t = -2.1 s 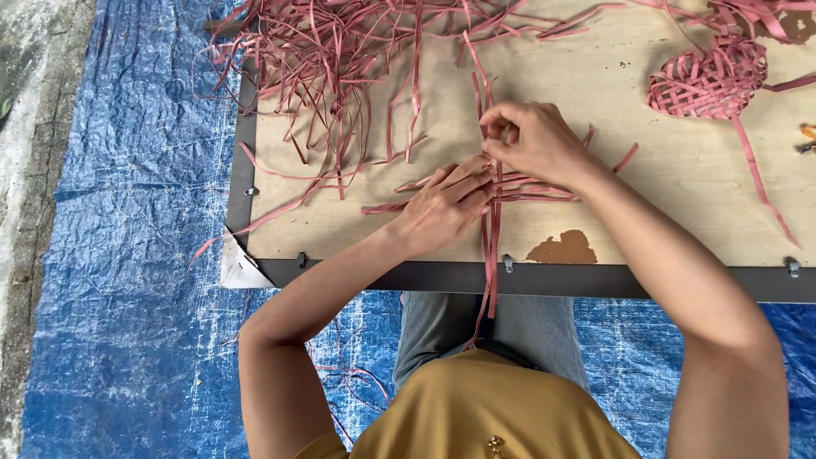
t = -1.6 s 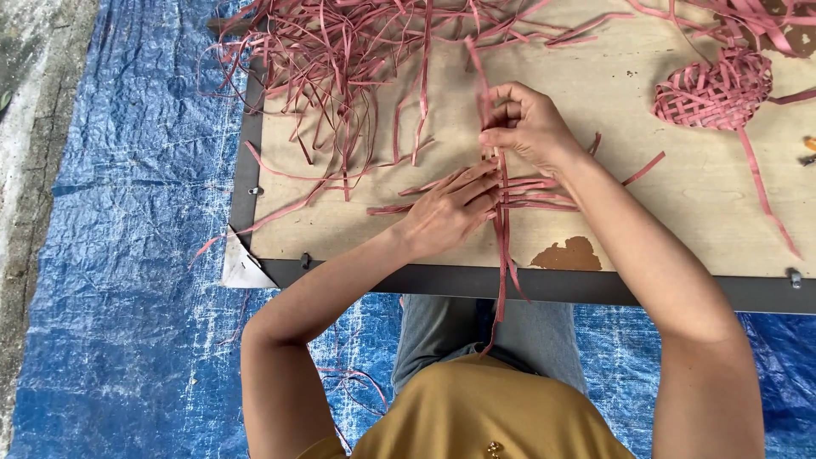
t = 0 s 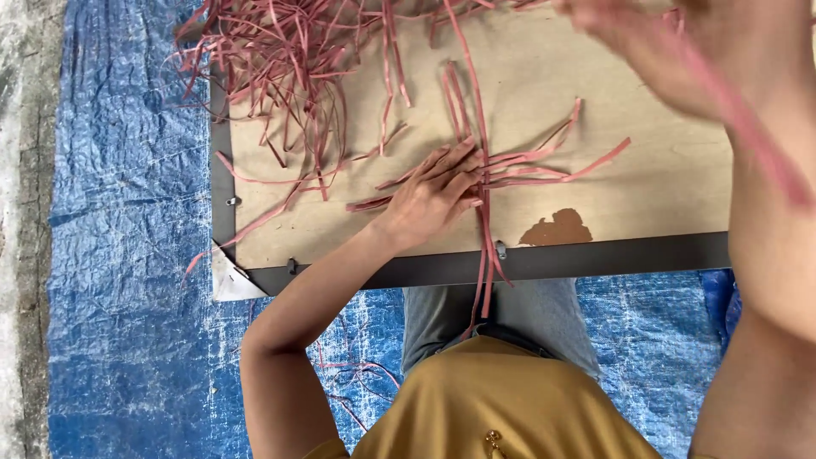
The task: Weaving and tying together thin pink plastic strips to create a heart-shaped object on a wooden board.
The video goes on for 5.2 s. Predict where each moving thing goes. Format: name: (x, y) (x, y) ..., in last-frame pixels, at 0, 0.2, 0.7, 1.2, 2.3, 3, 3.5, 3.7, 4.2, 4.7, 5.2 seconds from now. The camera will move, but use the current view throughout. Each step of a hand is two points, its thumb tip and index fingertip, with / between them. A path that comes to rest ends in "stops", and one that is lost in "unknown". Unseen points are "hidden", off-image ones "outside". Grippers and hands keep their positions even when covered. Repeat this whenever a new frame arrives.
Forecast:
single pink plastic strip: (708, 77) (580, 153) (556, 150) (561, 151) (555, 144) (594, 209) (574, 159) (579, 155) (526, 179) (503, 169) (505, 161)
right hand: (556, 27)/(552, 31) (573, 175)/(562, 176) (549, 189)/(545, 181) (547, 180)/(544, 180) (547, 169)/(544, 174) (611, 204)/(623, 221) (562, 205)/(578, 197) (588, 189)/(584, 197) (538, 219)/(538, 215) (519, 192)/(506, 188) (502, 174)/(492, 144)

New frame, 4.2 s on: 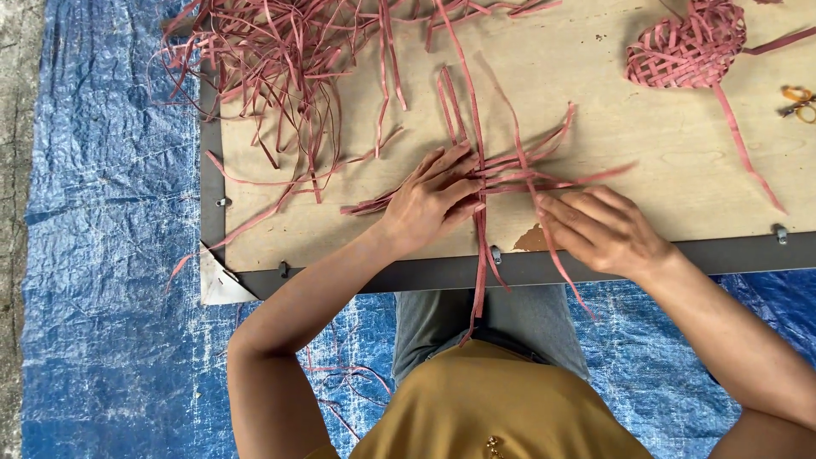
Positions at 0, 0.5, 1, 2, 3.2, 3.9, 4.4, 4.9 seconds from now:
single pink plastic strip: (530, 185) (506, 173) (507, 166) (498, 170) (498, 172) (497, 180) stops
left hand: (482, 205)/(480, 187) (483, 204)/(480, 186) (484, 204)/(480, 188) (478, 209)/(496, 200) (490, 219)/(498, 198) (490, 223)/(495, 180) (469, 195)/(475, 188) (473, 193)/(482, 185)
right hand: (542, 224)/(541, 221) (522, 198)/(509, 193) (504, 179)/(494, 149) (518, 131)/(520, 144) (515, 163)/(516, 167) (506, 195)/(495, 157) (499, 195)/(505, 184) (496, 194)/(502, 183)

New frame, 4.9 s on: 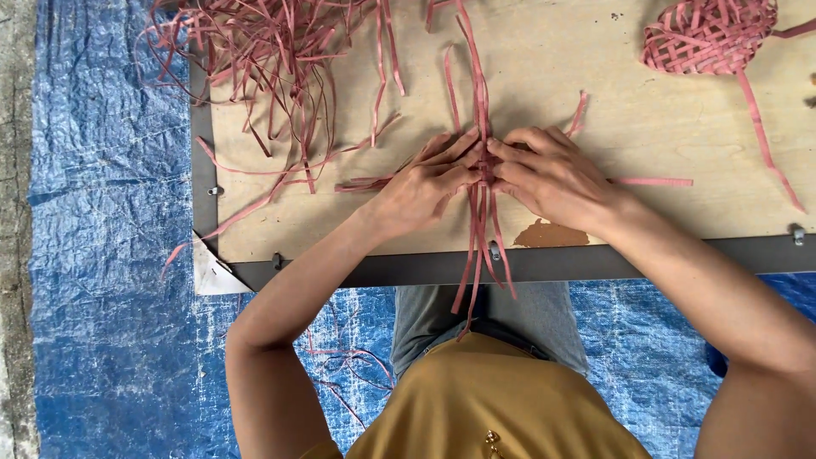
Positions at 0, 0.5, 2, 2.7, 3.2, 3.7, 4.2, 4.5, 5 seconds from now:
left hand: (469, 183)/(479, 175) (459, 183)/(458, 167) (429, 161)/(413, 183) (476, 188)/(460, 175) (467, 182)/(464, 176) (467, 182)/(463, 174) (465, 176)/(464, 175) (467, 172)/(465, 173) (466, 182)/(464, 172)

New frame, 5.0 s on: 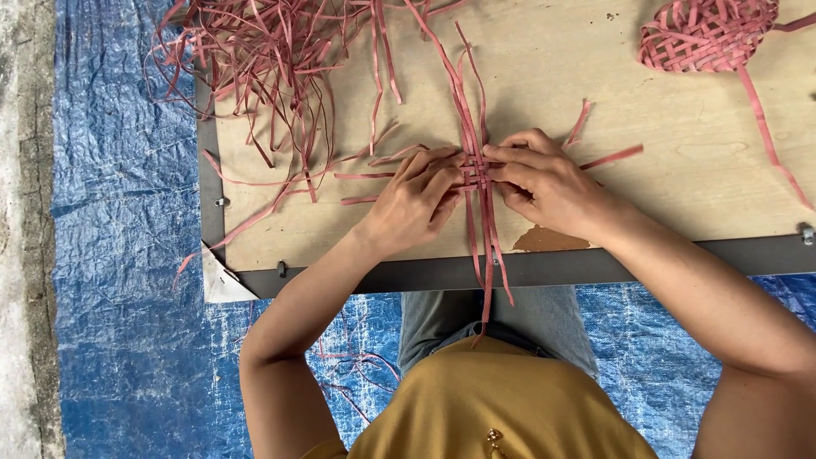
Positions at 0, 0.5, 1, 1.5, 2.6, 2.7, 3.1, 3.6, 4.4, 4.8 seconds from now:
left hand: (462, 191)/(459, 181) (471, 177)/(461, 187) (471, 184)/(465, 184) (472, 181)/(475, 172) (470, 180)/(468, 180) (469, 180)/(467, 180) (471, 178)/(469, 169) (471, 174)/(463, 178) stops
right hand: (501, 182)/(492, 177) (492, 187)/(486, 177) (500, 183)/(491, 172) (494, 180)/(509, 173) (495, 183)/(500, 178) (495, 183)/(498, 178) (502, 181)/(502, 165) (497, 176)/(501, 172) (498, 179)/(507, 180) (497, 178)/(503, 183)

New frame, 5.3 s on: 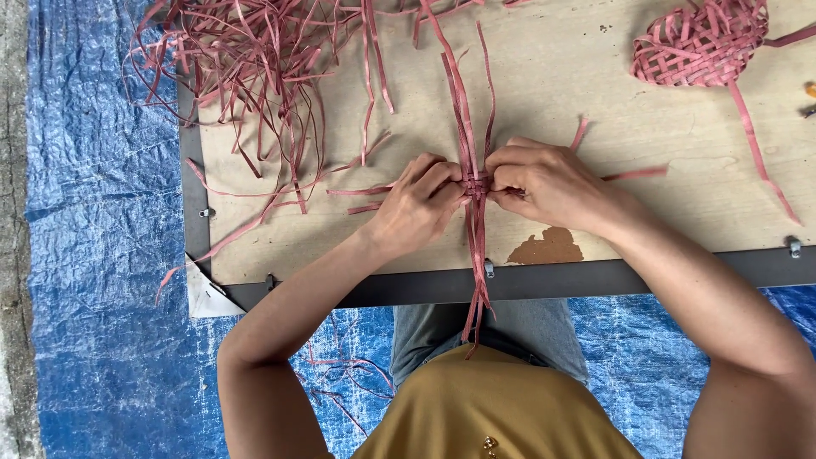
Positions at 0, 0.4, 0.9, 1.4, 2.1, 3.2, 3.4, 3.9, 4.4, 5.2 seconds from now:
left hand: (464, 191)/(459, 194) (466, 191)/(457, 191) (464, 191)/(454, 200) (468, 194)/(455, 195) (472, 199)/(469, 166) (471, 208)/(475, 158) (476, 211)/(472, 164) (479, 211)/(478, 160) stops
right hand: (497, 192)/(501, 196) (497, 194)/(497, 171) (496, 190)/(494, 186) (497, 188)/(497, 188) (500, 186)/(494, 181) (501, 198)/(501, 184) (494, 200)/(494, 181) (493, 197)/(476, 163) (491, 197)/(477, 156) (490, 194)/(475, 151)

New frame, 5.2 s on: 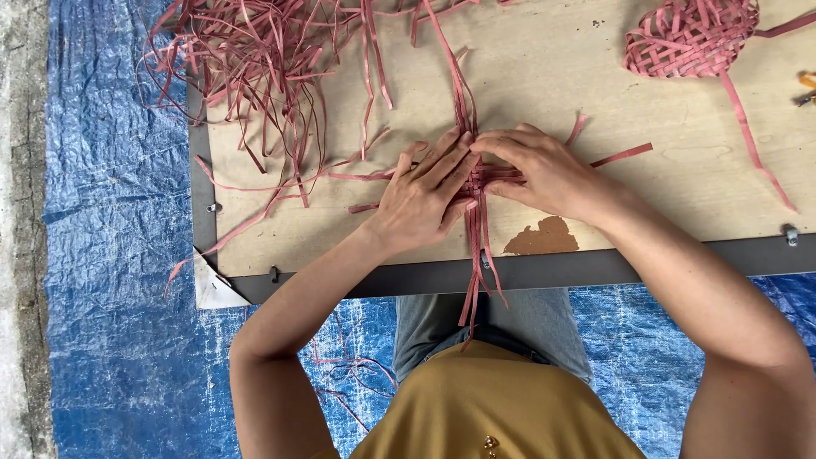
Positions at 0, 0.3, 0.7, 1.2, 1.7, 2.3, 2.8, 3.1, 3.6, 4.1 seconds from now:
left hand: (476, 204)/(476, 149) (476, 203)/(457, 153) (465, 198)/(461, 172) (470, 197)/(459, 176) (464, 193)/(462, 175) (463, 192)/(462, 175) (467, 192)/(480, 165) (486, 205)/(483, 166) stops
right hand: (485, 185)/(471, 143) (481, 188)/(468, 160) (484, 188)/(471, 168) (483, 188)/(474, 159) (482, 190)/(478, 167) (484, 190)/(473, 164) (487, 192)/(483, 160) (488, 192)/(484, 147) (487, 191)/(486, 152) (489, 190)/(475, 147)

